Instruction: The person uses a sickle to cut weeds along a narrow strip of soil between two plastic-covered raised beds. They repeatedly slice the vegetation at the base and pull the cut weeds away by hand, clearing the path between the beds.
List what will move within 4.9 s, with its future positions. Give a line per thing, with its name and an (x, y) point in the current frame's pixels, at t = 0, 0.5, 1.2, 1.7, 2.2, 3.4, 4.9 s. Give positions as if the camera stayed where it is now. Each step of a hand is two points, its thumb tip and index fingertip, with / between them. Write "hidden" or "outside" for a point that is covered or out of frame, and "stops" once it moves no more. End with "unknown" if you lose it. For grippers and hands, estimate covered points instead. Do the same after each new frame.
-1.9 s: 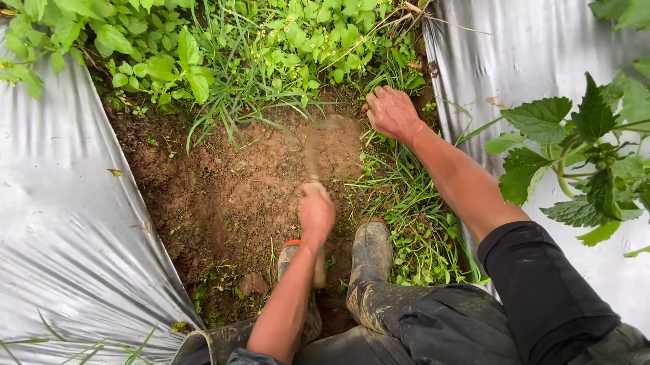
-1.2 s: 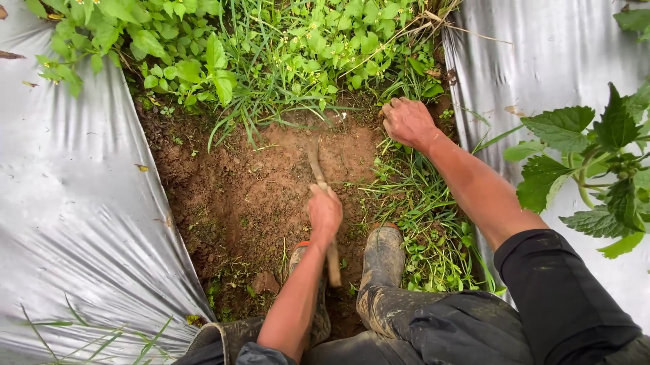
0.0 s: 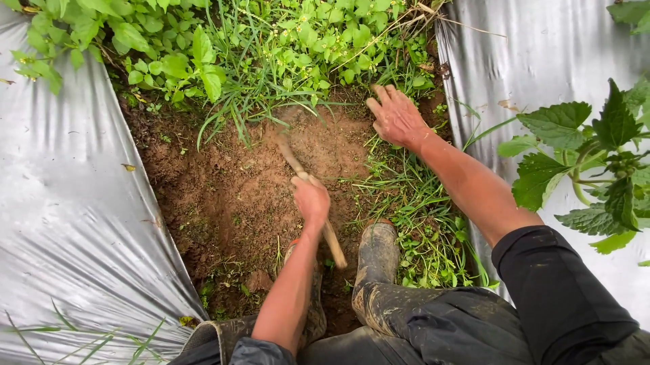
sickle with wooden handle: (303, 175) (314, 162) (336, 165) (342, 173) (318, 156) (334, 151) (349, 150)
bunch of leafy weeds: (400, 81) (400, 81) (400, 81) (391, 85) (399, 103) (408, 142) (411, 159)
left hand: (311, 179)/(307, 180) (327, 165)/(326, 171) (348, 170)/(344, 174) (353, 181)/(345, 182) (325, 159)/(324, 166) (343, 154)/(342, 163) (357, 152)/(351, 162)
right hand: (379, 120)/(375, 111) (381, 113)/(385, 109) (383, 115)/(383, 104) (361, 96)/(355, 93) (381, 122)/(391, 124) (390, 166)/(396, 169) (394, 136)/(401, 129)

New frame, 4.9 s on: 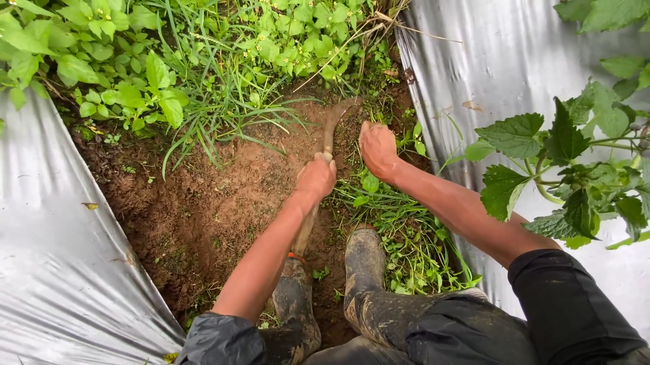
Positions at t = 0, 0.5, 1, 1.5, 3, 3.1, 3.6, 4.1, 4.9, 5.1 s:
sickle with wooden handle: (326, 159) (305, 142) (315, 145) (308, 144) (285, 152) (300, 172) (307, 190) (268, 164) (221, 151) (207, 150)
bunch of leafy weeds: (388, 162) (387, 164) (390, 168) (389, 188) (389, 185) (388, 186) (388, 187) (379, 184) stops
left hand: (334, 161)/(329, 171) (315, 145)/(316, 152) (329, 148)/(325, 159) (327, 150)/(317, 155) (297, 153)/(290, 161) (313, 179)/(299, 179) (315, 199)/(305, 198) (280, 166)/(271, 174) (230, 165)/(220, 164) (212, 170)/(204, 172)
right hand: (369, 140)/(375, 133) (370, 142)/(376, 132) (372, 143)/(379, 136) (377, 186)/(382, 189) (360, 164)/(374, 154) (356, 178)/(371, 161) (371, 192)/(381, 188) (364, 175)/(351, 148) (329, 175)/(337, 173) (316, 182)/(320, 171)

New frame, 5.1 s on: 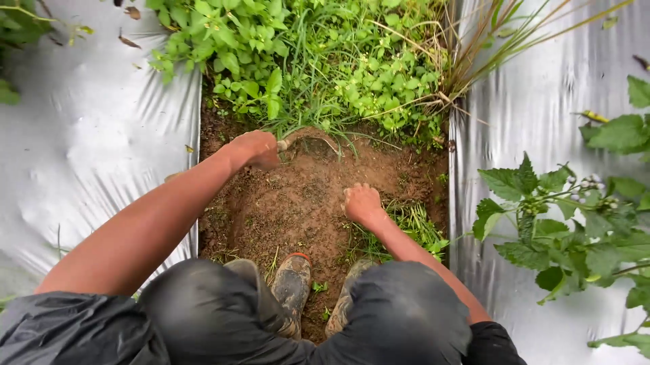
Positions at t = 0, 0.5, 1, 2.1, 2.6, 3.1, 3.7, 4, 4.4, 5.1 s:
sickle with wooden handle: (276, 147) (246, 190) (247, 192) (251, 171) (261, 184) (268, 163) (271, 196) (262, 172) (274, 164) (266, 163)
bunch of long grass: (310, 106) (310, 106) (310, 106) (305, 84) (313, 93) (315, 96) (317, 96) (317, 95) (315, 88) (312, 87)
left hand: (273, 162)/(267, 162) (259, 204)/(253, 205) (251, 193)/(247, 199) (257, 172)/(254, 181) (269, 184)/(266, 197) (274, 163)/(273, 174) (279, 200)/(275, 210) (267, 172)/(270, 182) (282, 165)/(278, 177) (270, 164)/(270, 173)
right hand: (345, 208)/(351, 202) (347, 182)/(351, 178) (312, 160)/(320, 161) (300, 127)/(304, 119) (308, 129)/(311, 125) (310, 132)/(314, 128) (315, 129)/(319, 124) (316, 128)/(319, 124) (314, 128)/(317, 125) (323, 129)/(326, 131)

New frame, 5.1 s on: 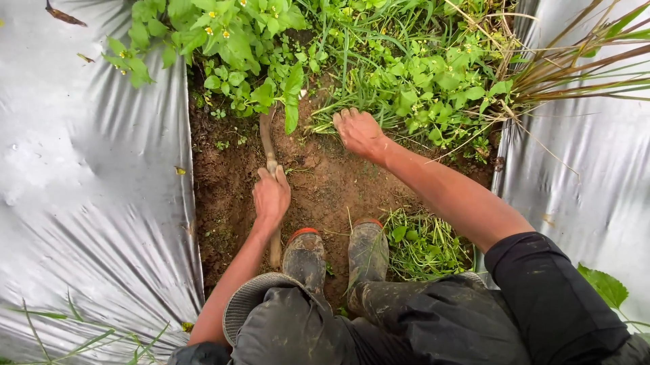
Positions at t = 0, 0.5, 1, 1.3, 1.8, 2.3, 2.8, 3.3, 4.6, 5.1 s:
sickle with wooden handle: (272, 167) (289, 168) (277, 168) (285, 146) (310, 123) (304, 131) (306, 162) (296, 167) (311, 132) (322, 134)
bunch of long grass: (357, 109) (357, 108) (410, 164) (401, 167) stops
left hand: (278, 171)/(277, 178) (295, 165)/(284, 150) (285, 176)/(279, 178) (292, 151)/(288, 154) (319, 131)/(314, 141) (311, 140)/(310, 149) (314, 173)/(310, 180) (301, 175)/(298, 183) (315, 142)/(313, 148) (326, 144)/(323, 148)
right hand: (341, 122)/(343, 123) (345, 127)/(346, 132) (389, 181)/(400, 181) (320, 134)/(330, 132) (360, 90)/(360, 94) (360, 104)/(357, 111) (359, 118)/(361, 131) (366, 142)/(371, 153) (398, 97)/(394, 115) (398, 108)/(391, 123)

